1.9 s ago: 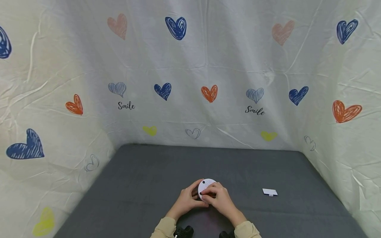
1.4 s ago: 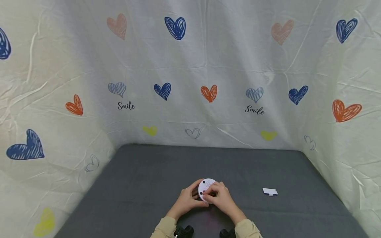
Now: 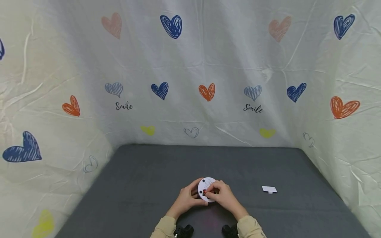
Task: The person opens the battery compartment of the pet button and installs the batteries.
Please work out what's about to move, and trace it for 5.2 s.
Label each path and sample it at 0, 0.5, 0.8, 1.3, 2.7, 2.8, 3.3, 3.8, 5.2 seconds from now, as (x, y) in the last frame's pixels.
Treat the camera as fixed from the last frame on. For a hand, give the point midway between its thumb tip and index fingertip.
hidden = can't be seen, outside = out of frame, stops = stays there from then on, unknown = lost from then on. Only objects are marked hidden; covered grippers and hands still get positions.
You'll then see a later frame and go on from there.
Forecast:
small white battery cover: (269, 189) (269, 189) (269, 189) hidden (268, 189) (267, 189) (246, 183) (217, 189) (209, 193)
right hand: (194, 191) (207, 187) (221, 185) (238, 184) (253, 187) (253, 187) (235, 182) (205, 187) (197, 192)

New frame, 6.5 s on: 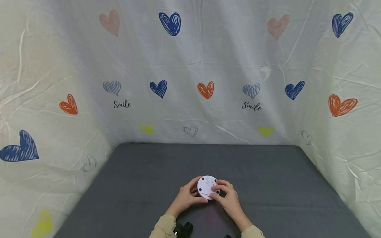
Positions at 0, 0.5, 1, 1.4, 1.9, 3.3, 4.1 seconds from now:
left hand: (194, 184) (194, 184) (194, 185) (194, 184) (194, 184) (191, 172) (189, 179)
right hand: (199, 189) (198, 188) (198, 188) (198, 187) (207, 181) (208, 176) (204, 181)

